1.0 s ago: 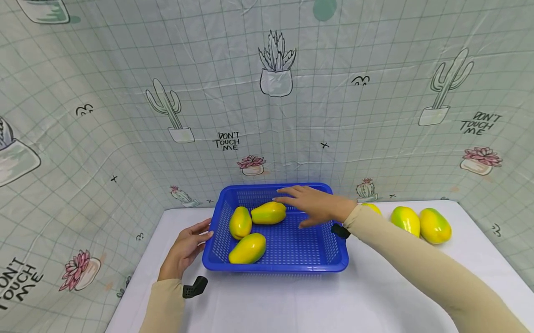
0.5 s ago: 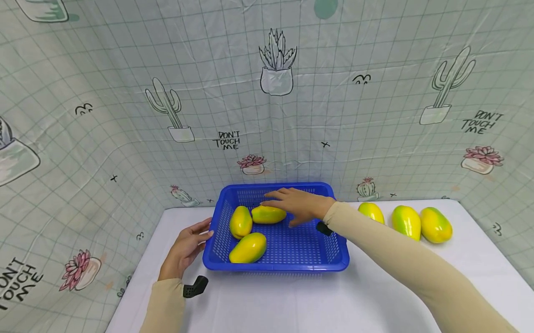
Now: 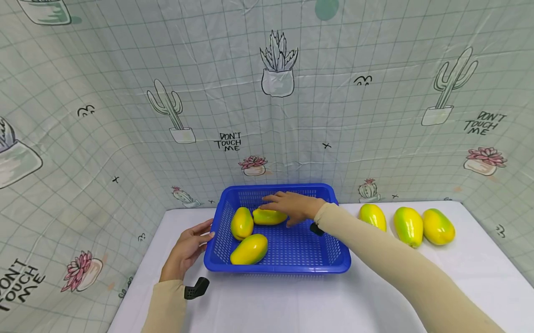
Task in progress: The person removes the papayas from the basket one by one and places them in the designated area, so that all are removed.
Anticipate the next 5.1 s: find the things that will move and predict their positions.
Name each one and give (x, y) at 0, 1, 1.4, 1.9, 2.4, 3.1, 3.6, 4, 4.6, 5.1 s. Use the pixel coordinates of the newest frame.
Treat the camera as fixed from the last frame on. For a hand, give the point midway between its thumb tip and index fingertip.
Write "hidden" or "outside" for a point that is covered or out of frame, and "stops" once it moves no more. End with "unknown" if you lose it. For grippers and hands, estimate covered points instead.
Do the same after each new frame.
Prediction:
yellow-green papaya: (270, 216) (276, 219) (281, 222) (283, 226) (287, 221) (312, 204) (344, 199) (367, 211) (388, 239) (392, 254)
right hand: (275, 217) (276, 219) (283, 221) (283, 226) (287, 222) (309, 203) (340, 199) (362, 209) (381, 236) (386, 252)

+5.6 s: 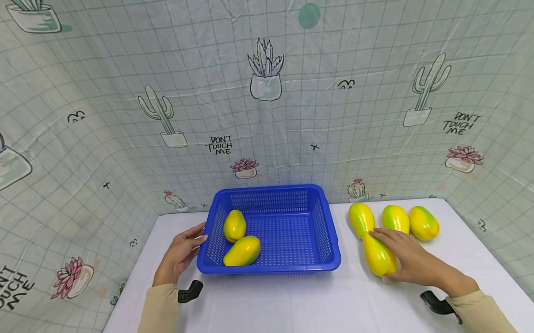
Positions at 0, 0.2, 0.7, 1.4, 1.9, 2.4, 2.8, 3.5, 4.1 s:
right hand: (376, 254) (376, 255) (375, 256) (357, 234) (324, 222) (293, 223) (281, 224) (267, 228) (261, 232)

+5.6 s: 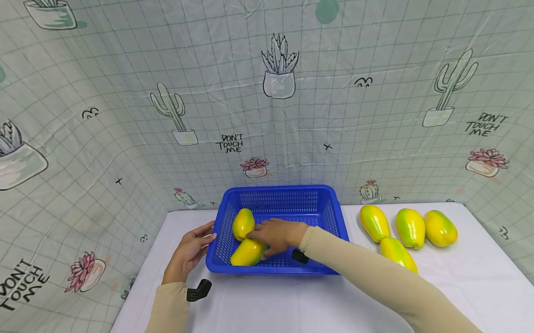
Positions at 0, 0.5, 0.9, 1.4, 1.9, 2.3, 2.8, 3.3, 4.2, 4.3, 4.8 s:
yellow-green papaya: (249, 252) (247, 254) (246, 254) (257, 252) (256, 254) (255, 255) (256, 256) (264, 254) (268, 254) (269, 253) (280, 237)
right hand: (256, 246) (254, 250) (256, 252) (268, 251) (265, 248) (258, 256) (257, 258) (266, 253) (268, 254) (270, 253) (280, 239)

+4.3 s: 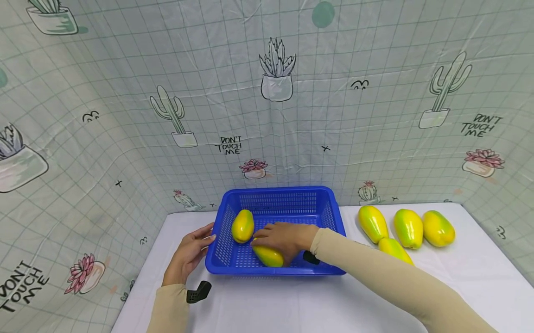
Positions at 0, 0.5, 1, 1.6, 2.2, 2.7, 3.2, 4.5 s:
yellow-green papaya: (269, 254) (279, 238) (299, 225) (323, 215) (354, 213) (380, 218) (406, 225) (436, 259)
right hand: (269, 254) (279, 240) (297, 227) (320, 217) (350, 214) (374, 219) (400, 226) (428, 258)

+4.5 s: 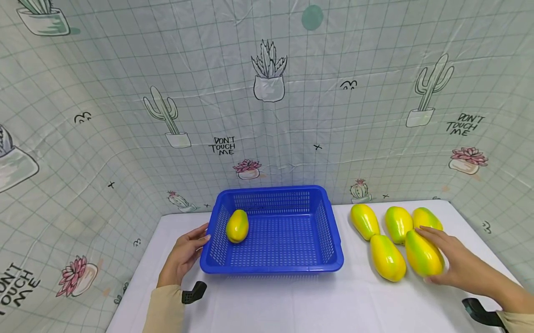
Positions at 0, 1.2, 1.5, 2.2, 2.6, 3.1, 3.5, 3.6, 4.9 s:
right hand: (418, 253) (412, 259) (411, 258) (411, 258) (413, 256) (408, 243) (386, 227) (381, 224) (306, 214)

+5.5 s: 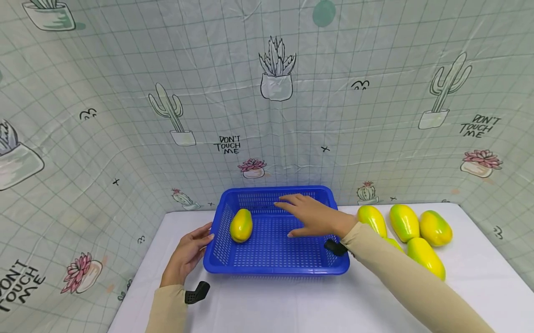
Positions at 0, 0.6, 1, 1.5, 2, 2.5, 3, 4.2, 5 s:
yellow-green papaya: (241, 226) (241, 226) (241, 226) (241, 226) (241, 225) (242, 225) (241, 229) (272, 218) (308, 207)
right hand: (283, 219) (266, 223) (260, 223) (252, 222) (246, 223) (243, 225) (241, 230) (272, 218) (307, 208)

